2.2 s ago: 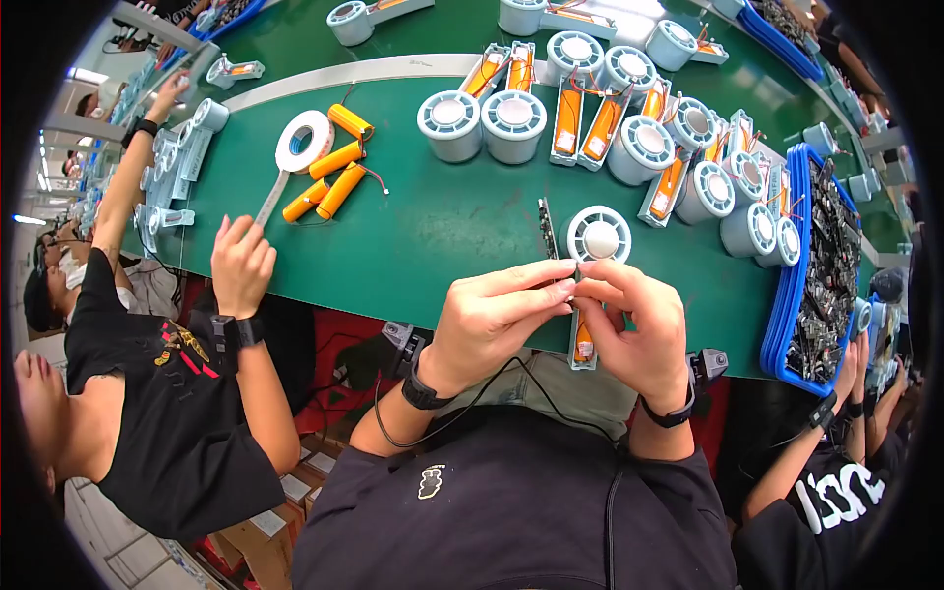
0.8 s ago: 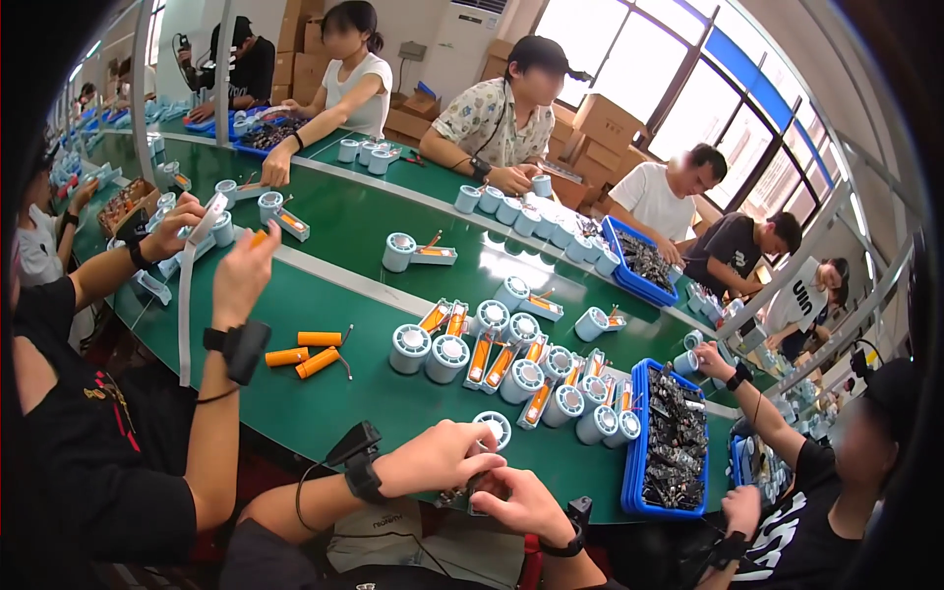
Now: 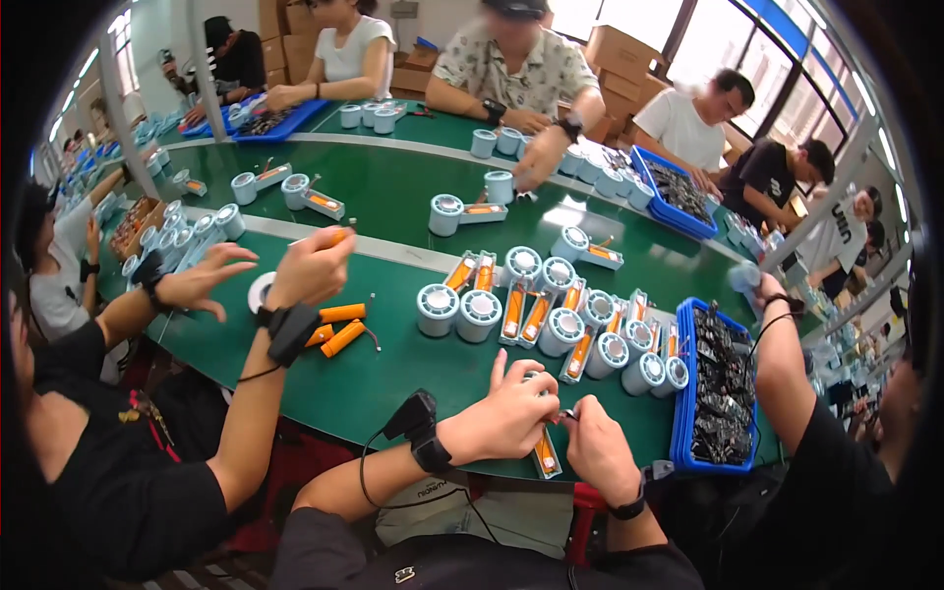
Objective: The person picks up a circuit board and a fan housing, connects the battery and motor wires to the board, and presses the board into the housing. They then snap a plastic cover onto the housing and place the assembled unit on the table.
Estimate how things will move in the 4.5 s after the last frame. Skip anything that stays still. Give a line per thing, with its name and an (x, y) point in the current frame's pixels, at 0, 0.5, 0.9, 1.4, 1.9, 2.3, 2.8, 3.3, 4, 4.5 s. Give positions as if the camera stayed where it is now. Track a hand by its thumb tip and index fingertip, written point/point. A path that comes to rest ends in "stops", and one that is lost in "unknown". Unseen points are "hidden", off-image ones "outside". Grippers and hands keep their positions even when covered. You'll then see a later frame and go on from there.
light blue fan housing with orange battery: (537, 428) (547, 409) (548, 406) (543, 400) (545, 404) (551, 412) (593, 234) (648, 268) stops
black circuit board: (568, 416) (574, 416) (576, 421) (562, 419) (558, 424) (561, 426) (605, 242) (636, 261) stops
light blue fan housing with orange battery: (310, 196) (310, 196) (310, 196) (310, 196) (310, 196) (310, 196) (310, 196) (430, 221) (511, 199) (546, 423)
left hand: (542, 427)/(543, 421) (529, 423)/(532, 418) (520, 426)/(523, 417) (518, 426)/(523, 418) (520, 432)/(520, 427) (514, 430)/(527, 428) (530, 231)/(532, 232) (400, 228)/(415, 210) (457, 204)/(474, 190) (512, 420)/(525, 421)
right hand: (564, 421)/(573, 415) (547, 434)/(548, 405) (547, 437)/(553, 408) (534, 436)/(543, 412) (546, 443)/(545, 420) (548, 442)/(540, 424) (580, 435)/(566, 429) (636, 442)/(639, 431) (690, 422)/(702, 411) (733, 384)/(738, 382)

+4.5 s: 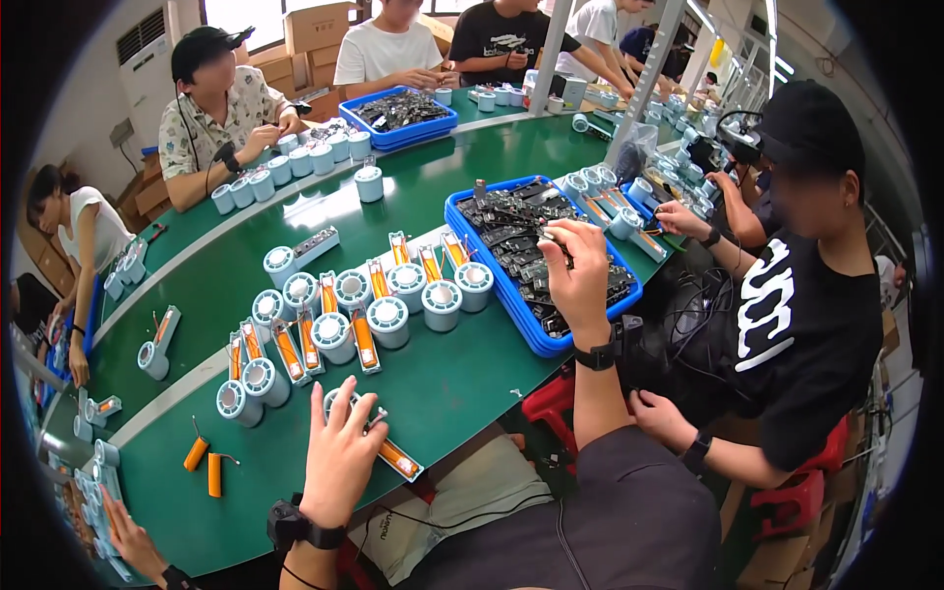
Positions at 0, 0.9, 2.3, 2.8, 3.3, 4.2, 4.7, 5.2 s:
black circuit board: (547, 239) (374, 494) (339, 461) (342, 455) (343, 441) (360, 451) (368, 447) (368, 464)
left hand: (364, 439)/(375, 431) (376, 498)/(363, 490) (358, 442)/(351, 441) (361, 445)/(347, 429) (340, 444)/(344, 420) (370, 453)/(369, 432) (375, 459)/(368, 437) (379, 464)/(372, 449)
right hand: (540, 245)/(546, 238) (406, 444)/(403, 419) (372, 453)/(358, 435) (368, 443)/(360, 435) (364, 435)/(352, 426) (377, 437)/(375, 426) (383, 441)/(382, 429) (383, 449)/(381, 438)

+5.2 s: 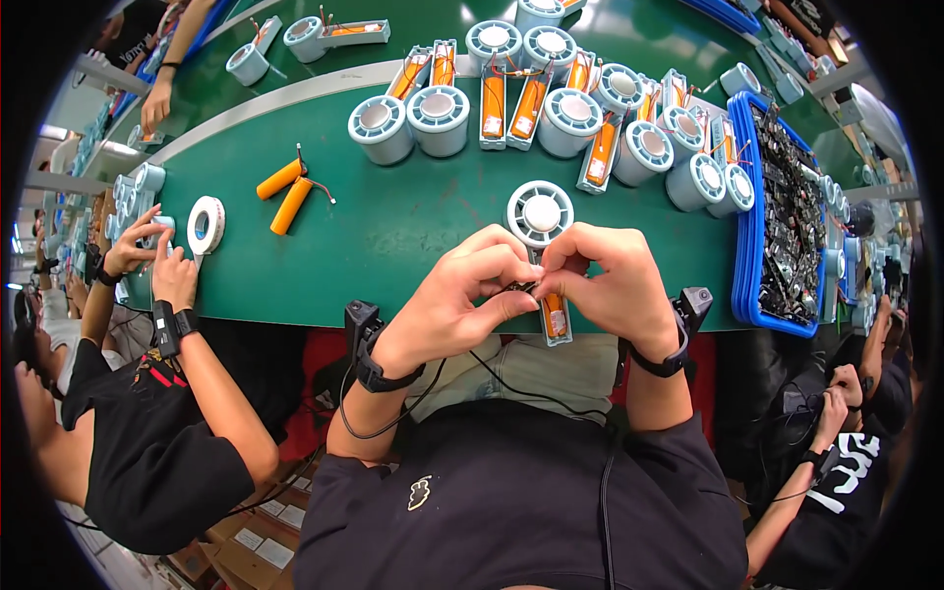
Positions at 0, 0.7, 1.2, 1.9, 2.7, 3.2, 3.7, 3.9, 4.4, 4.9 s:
black circuit board: (515, 289) (506, 279) (492, 245) (519, 259) (520, 262) (491, 242) (502, 278) (503, 270) (504, 271) (515, 276)
left hand: (527, 297)/(535, 277) (522, 294)/(530, 258) (495, 263)/(510, 222) (520, 275)/(533, 234) (514, 269)/(530, 242) (502, 256)/(514, 216) (491, 292)/(523, 251) (506, 293)/(524, 247) (511, 288)/(527, 248) (518, 291)/(532, 254)
right hand: (542, 282)/(556, 271) (548, 282)/(555, 268) (583, 245)/(578, 241) (544, 252)/(536, 239) (539, 272)/(536, 253) (543, 268)/(546, 252) (536, 270)/(532, 261) (539, 270)/(535, 258) (540, 263)/(540, 258) (537, 266)/(552, 263)

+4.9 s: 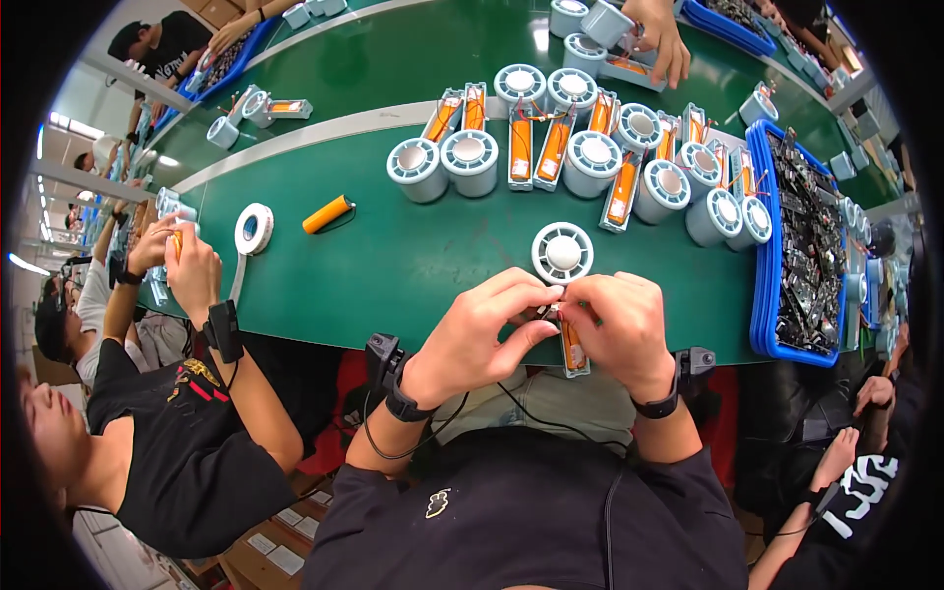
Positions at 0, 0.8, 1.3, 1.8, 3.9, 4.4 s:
light blue fan housing with orange battery: (565, 280) (565, 280) (580, 311) (584, 296) (446, 25) (522, 24)
black circuit board: (540, 313) (600, 333) (623, 285) (612, 298) (488, 7) (573, 17)
light blue fan housing with orange battery: (273, 108) (273, 108) (273, 108) (273, 108) (273, 108) (429, 58)
left hand: (542, 327)/(556, 293) (572, 354)/(580, 318) (586, 299)/(585, 293) (576, 291)/(577, 284) (431, 37)/(427, 36) (396, 87)/(414, 54)
right hand: (560, 304)/(574, 301) (572, 349)/(595, 347) (622, 302)/(623, 293) (614, 312)/(604, 289) (620, 303)/(617, 284) (792, 235)/(787, 214)

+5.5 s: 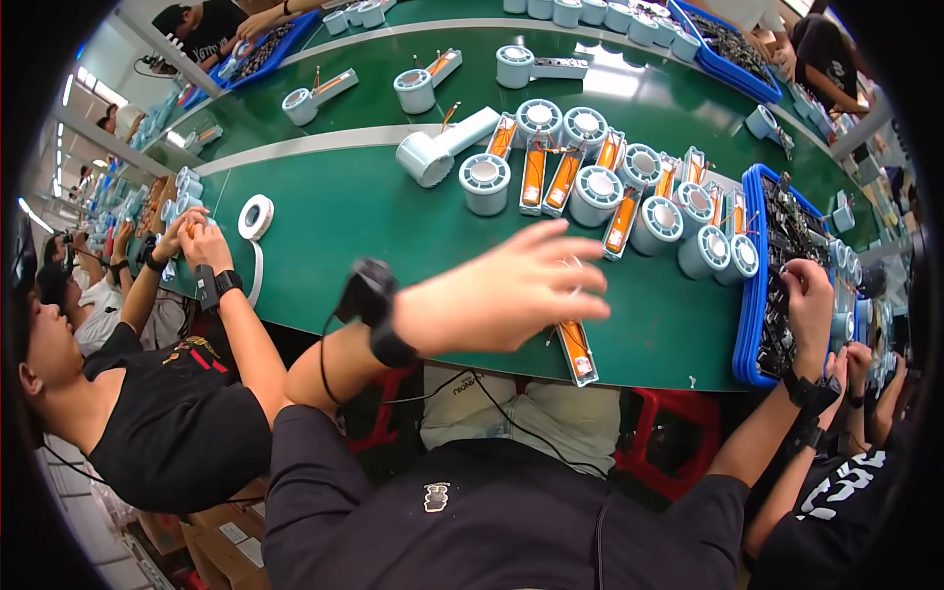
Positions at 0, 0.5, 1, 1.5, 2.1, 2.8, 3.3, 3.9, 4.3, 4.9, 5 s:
light blue fan housing with orange battery: (568, 332) (559, 300) stops
light blue fan housing with orange battery: (440, 149) (451, 152) (451, 172) stops
light blue fan housing with orange battery: (423, 84) (423, 84) (468, 78) (348, 163) (426, 151) stops
light blue fan housing with orange battery: (313, 99) (313, 99) (313, 99) (313, 99) (381, 82) (381, 172) stops
black circuit board: hidden hidden (827, 271) (837, 284) (660, 330) (564, 403) (533, 331) (462, 318) (515, 319) (531, 317) (524, 321)
left hand: (557, 312)/(589, 309) (446, 165)/(430, 133) (469, 72)/(426, 53) (329, 176)/(351, 153) (374, 106)/(374, 78) (561, 413)/(567, 380) (545, 344)/(542, 314) (469, 325)/(481, 286) (527, 325)/(537, 298) (537, 334)/(542, 298) (533, 332)/(536, 302)
right hand: (788, 278)/(790, 264) (810, 284)/(810, 272) (834, 288)/(836, 272) (835, 298)/(837, 283) (674, 350)/(675, 331) (562, 401)/(584, 376) (559, 331)/(559, 322) (563, 324)/(558, 307) (579, 316)/(583, 303) (548, 315)/(547, 306) (552, 313)/(549, 306)

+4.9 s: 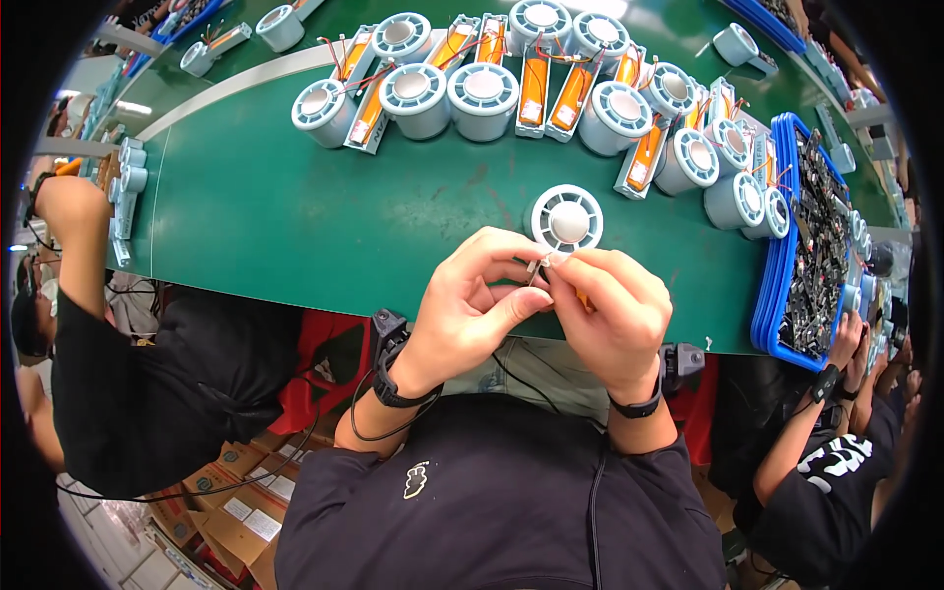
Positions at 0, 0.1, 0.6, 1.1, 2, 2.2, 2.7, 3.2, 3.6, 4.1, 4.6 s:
black circuit board: (534, 273) (525, 276) (530, 289) (507, 283) (520, 271) (524, 275) (530, 278) (505, 249) (517, 292) (536, 274) (543, 284)
left hand: (542, 294)/(548, 249) (536, 290)/(540, 252) (537, 299)/(541, 272) (536, 298)/(541, 253) (519, 289)/(537, 249) (527, 290)/(542, 253) (536, 284)/(552, 260) (510, 257)/(528, 229) (530, 306)/(551, 259) (543, 292)/(555, 250) (545, 304)/(555, 267)
right hand: (554, 268)/(555, 260) (559, 266)/(559, 261) (554, 282)/(565, 282) (587, 311)/(603, 315) (565, 272)/(565, 254) (564, 270)/(554, 259) (557, 288)/(552, 271) (545, 294)/(551, 281) (568, 283)/(569, 268) (567, 272)/(567, 261) (566, 281)/(566, 273)

